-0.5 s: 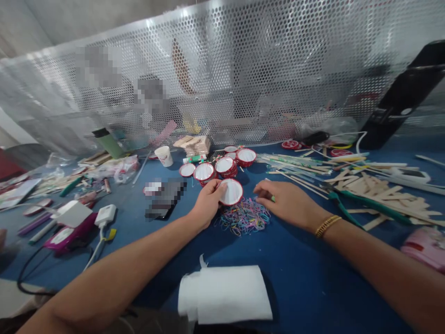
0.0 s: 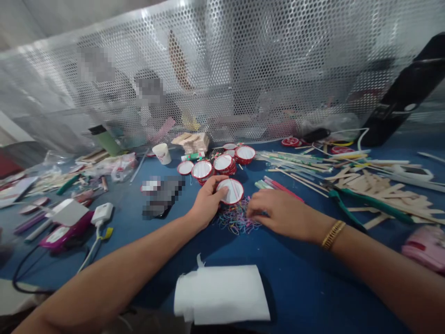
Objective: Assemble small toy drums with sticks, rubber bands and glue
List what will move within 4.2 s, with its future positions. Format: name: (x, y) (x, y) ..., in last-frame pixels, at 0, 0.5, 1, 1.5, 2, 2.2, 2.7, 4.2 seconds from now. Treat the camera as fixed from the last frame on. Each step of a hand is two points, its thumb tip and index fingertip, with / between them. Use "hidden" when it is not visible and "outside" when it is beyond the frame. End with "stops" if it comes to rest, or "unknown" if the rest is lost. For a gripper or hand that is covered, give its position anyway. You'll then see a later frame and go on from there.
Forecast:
small red toy drum with white top: (230, 193) (232, 193) (232, 192) (231, 193) (232, 194) (233, 191) (238, 196) (242, 203)
left hand: (228, 188)/(229, 180) (229, 189)/(230, 181) (229, 190)/(229, 180) (225, 196)/(231, 193) (225, 195)/(236, 194) (227, 196)/(236, 195) (250, 205)/(248, 205) (240, 195)/(234, 191)
right hand: (252, 216)/(250, 220) (257, 204)/(253, 207) (249, 213)/(248, 216) (255, 205)/(248, 205) (252, 202)/(247, 205) (250, 201)/(242, 197) (249, 196)/(247, 192) (239, 227)/(242, 185)

